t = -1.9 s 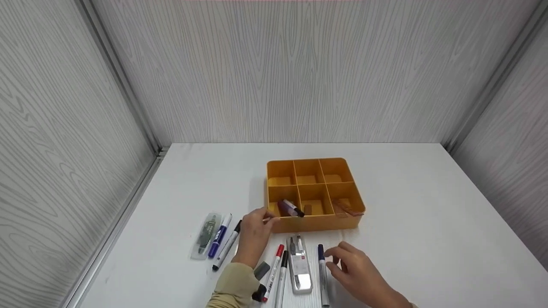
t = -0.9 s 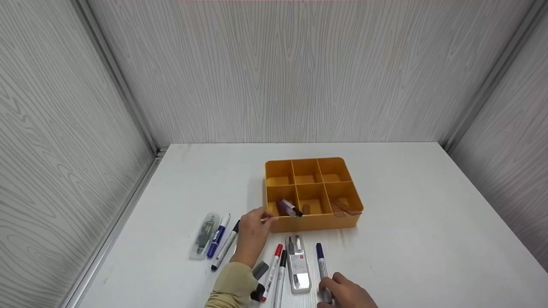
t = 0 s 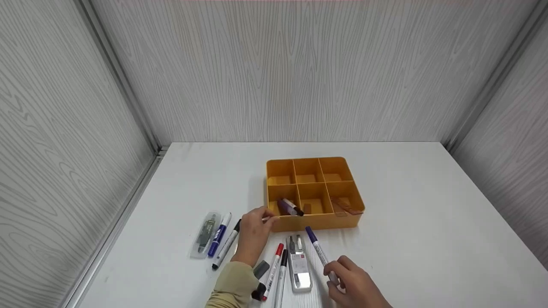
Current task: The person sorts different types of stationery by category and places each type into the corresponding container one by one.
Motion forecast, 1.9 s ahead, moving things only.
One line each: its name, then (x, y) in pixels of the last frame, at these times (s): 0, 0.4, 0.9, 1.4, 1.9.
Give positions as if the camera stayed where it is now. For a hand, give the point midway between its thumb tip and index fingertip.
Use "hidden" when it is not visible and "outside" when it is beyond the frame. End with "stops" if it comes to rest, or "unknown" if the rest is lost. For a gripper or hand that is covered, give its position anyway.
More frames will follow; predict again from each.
white marker with blue cap: (321, 255) (311, 230) (295, 216) (289, 209) (283, 207)
right hand: (322, 274) (314, 249) (297, 227) (285, 216) (279, 214)

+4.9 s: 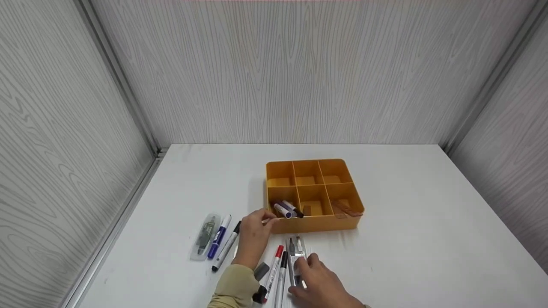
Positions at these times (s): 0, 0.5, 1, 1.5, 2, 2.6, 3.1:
clear compass case with white label: (297, 263) (296, 261) (307, 261) (323, 252) (335, 232) (353, 188) (344, 184)
right hand: (288, 275) (291, 273) (307, 267) (325, 258) (341, 238) (354, 191) (346, 184)

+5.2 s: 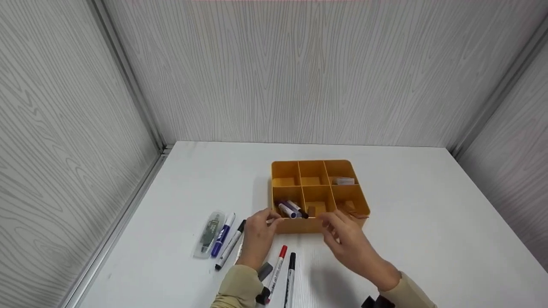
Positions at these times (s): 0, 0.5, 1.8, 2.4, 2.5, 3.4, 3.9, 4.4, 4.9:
white marker with black cap: (290, 281) (292, 281) (306, 265) (301, 226) (298, 223) (284, 211) stops
right hand: (316, 222) (283, 286) (308, 281) (300, 235) (296, 229) (279, 215) stops

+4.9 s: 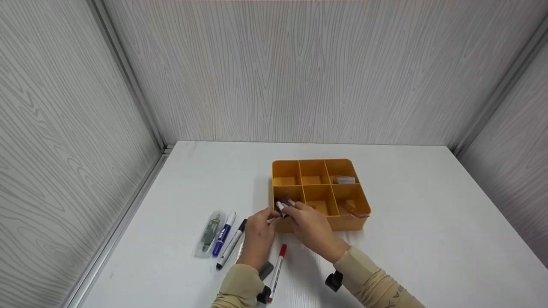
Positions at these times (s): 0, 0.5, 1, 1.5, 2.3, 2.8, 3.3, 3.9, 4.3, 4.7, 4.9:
white marker with red cap: (277, 273) (277, 273) (277, 273) (278, 272) (295, 265) (312, 237) (309, 214) (300, 208) stops
right hand: (281, 212) (271, 282) (270, 292) (271, 293) (296, 281) (319, 252) (313, 221) (300, 207) (296, 208) (301, 210) (309, 213)

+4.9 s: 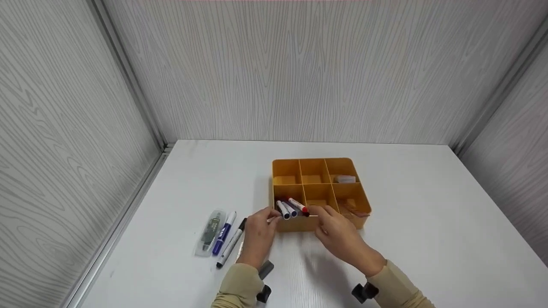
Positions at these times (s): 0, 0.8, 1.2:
right hand: (309, 212) (365, 204) (364, 208)

